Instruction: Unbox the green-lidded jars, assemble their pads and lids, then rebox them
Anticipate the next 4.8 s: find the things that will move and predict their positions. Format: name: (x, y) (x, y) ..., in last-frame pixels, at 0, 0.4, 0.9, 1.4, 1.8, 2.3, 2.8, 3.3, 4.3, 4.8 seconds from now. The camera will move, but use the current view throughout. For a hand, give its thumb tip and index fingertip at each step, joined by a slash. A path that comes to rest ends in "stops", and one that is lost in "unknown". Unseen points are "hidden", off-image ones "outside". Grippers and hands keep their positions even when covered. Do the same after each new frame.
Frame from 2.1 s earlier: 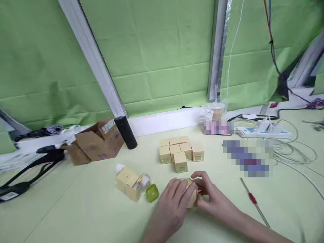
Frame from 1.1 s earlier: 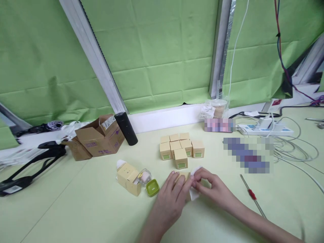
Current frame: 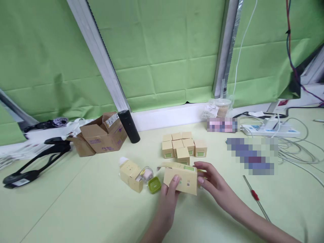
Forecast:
small tan carton: (180, 178) (183, 178) (179, 176) (177, 178) (185, 178) (107, 182) (113, 194) stops
green jar lid: hidden hidden hidden hidden (198, 174) (198, 176) (196, 175) (191, 175) (204, 179) (198, 180)
clear jar base: hidden hidden hidden hidden hidden (197, 183) (190, 183) (187, 180) hidden hidden
white pad: hidden hidden hidden hidden hidden hidden hidden hidden (202, 187) (194, 186)
yellow lid loop: hidden hidden hidden hidden hidden hidden (198, 169) (194, 169) (206, 171) (201, 171)
right hand: (198, 178)/(193, 167) (203, 181)/(195, 173) (203, 191)/(199, 174) (194, 193)/(193, 178) (194, 183)/(199, 187) (201, 179)/(197, 169) (197, 184)/(195, 170) (196, 176)/(194, 174) (209, 166)/(207, 173) (205, 171)/(199, 173)

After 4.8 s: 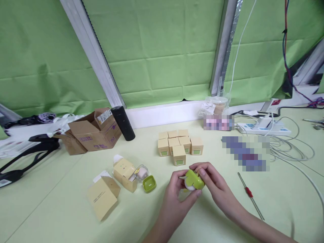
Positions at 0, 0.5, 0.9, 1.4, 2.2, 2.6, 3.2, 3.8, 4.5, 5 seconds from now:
green jar lid: (194, 180) (192, 172) (188, 180) (189, 183) (192, 187) (207, 159) (206, 161) (186, 179) (187, 183) (188, 183)
white pad: (190, 186) (191, 180) (185, 188) (189, 193) (188, 198) (176, 176) (169, 177) (165, 177) stops
yellow lid loop: (197, 170) (192, 171) (189, 171) (191, 174) (195, 179) hidden hidden (196, 175) (194, 182) (188, 181)
left hand: (198, 191)/(189, 175) (193, 191)/(187, 166) (197, 185)/(191, 173) (199, 188)/(192, 174) (197, 204)/(186, 168) (183, 181)/(179, 171) (173, 175)/(172, 169) (193, 182)/(191, 176) (195, 187)/(191, 184) (185, 188)/(184, 185)
right hand: (201, 170)/(195, 172) (200, 188)/(194, 170) (198, 193)/(189, 177) (204, 191)/(188, 173) (200, 196)/(188, 174) (211, 151)/(202, 153) (210, 155)/(201, 154) (195, 179)/(192, 174) (195, 186)/(189, 184) (192, 189)/(187, 168)

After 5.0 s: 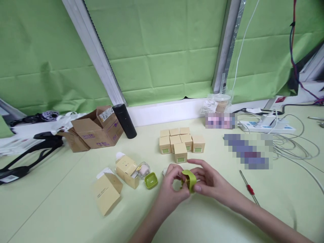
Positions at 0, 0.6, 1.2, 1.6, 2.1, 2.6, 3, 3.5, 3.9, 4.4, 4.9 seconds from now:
small tan carton: (180, 153) (180, 153) (180, 153) (180, 153) (180, 153) (188, 165) (191, 180) (189, 176) (190, 177) (199, 197) (195, 187)
green jar lid: (189, 180) (209, 154) (187, 170) (169, 163) (157, 165) (159, 164) stops
clear jar base: (186, 181) (186, 181) (176, 179) (154, 157) (148, 160) (150, 158) stops
yellow lid loop: (189, 178) (183, 177) hidden hidden hidden hidden (150, 159) stops
left hand: (186, 185)/(185, 182) (181, 178)/(182, 175) (179, 186)/(177, 166) (153, 163)/(155, 155) (151, 157)/(150, 154) (180, 167)/(173, 149) (186, 185)/(191, 166) (180, 183)/(190, 174) (181, 184)/(192, 170) (198, 182)/(198, 183) (187, 170)/(202, 177)
right hand: (194, 186)/(188, 165) (209, 159)/(212, 148) (190, 178)/(188, 170) (172, 169)/(172, 166) (157, 168)/(160, 166) (192, 168)/(187, 159) (203, 183)/(197, 174) (200, 184)/(193, 171) (203, 179)/(199, 173) (202, 172)/(196, 178) (200, 166)/(196, 171)

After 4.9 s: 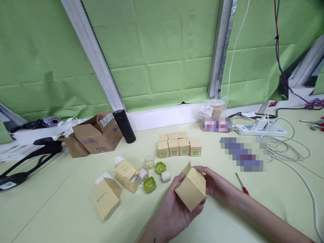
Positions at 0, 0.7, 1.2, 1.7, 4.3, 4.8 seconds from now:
small tan carton: (191, 188) (180, 172) (177, 169) (179, 171) hidden hidden
left hand: (184, 173)/(199, 179) (182, 173)/(172, 160) (174, 169)/(170, 162) (182, 172)/(176, 168) unknown
right hand: (197, 170)/(193, 175) (198, 175)/(194, 164) (206, 181)/(195, 172) (196, 186)/(197, 178) unknown

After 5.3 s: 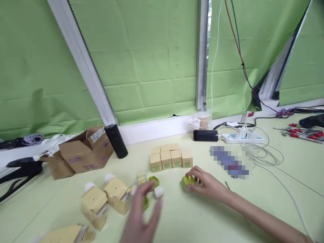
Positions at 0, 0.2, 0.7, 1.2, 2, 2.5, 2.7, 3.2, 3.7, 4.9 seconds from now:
green jar lid: (189, 180) (185, 186) (200, 167) (184, 192) (190, 189) (189, 195) (189, 195) (188, 198) (194, 185) (187, 192)
clear jar base: (188, 188) (186, 195) stops
pale pink pad: hidden hidden (194, 173) (178, 197) (183, 193) (185, 202) (186, 203) (184, 206) (181, 202) hidden
yellow lid loop: (188, 181) (188, 182) (204, 162) (194, 189) hidden hidden hidden hidden (200, 180) (195, 190)
left hand: (168, 203)/(162, 184) (192, 206)/(181, 179) (196, 208)/(176, 179) (191, 200)/(181, 183) (195, 209)/(180, 179) (191, 198)/(186, 187) (192, 199)/(186, 186) (193, 205)/(184, 180) (186, 210)/(178, 180) (181, 188)/(187, 189)
right hand: (189, 185)/(186, 178) (187, 184)/(185, 184) (200, 164)/(196, 165) (192, 192)/(187, 188) (192, 199)/(188, 185) (197, 201)/(184, 187) (198, 203)/(184, 189) (199, 210)/(185, 195) (195, 191)/(191, 177) (192, 192)/(189, 192)

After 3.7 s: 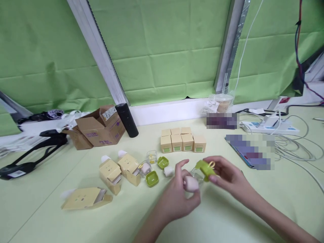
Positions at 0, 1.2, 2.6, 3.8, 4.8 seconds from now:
small tan carton: (199, 144) (199, 144) (199, 144) (199, 144) (199, 159)
green jar lid: (205, 169) (197, 175) (204, 166) (193, 184) (120, 183)
clear jar base: (197, 176) (197, 176) (197, 176) (189, 190) (123, 191)
pale pink pad: (191, 184) hidden (180, 180) hidden hidden
yellow lid loop: (212, 165) (206, 174) (196, 179) hidden hidden
left hand: (196, 191)/(189, 163) (193, 171)/(199, 173) (191, 186)/(188, 170) (200, 202)/(192, 174) (157, 196)/(148, 174)
right hand: (209, 176)/(204, 162) (205, 176)/(201, 175) (204, 171)/(205, 161) (202, 197)/(192, 167) (204, 164)/(201, 150)

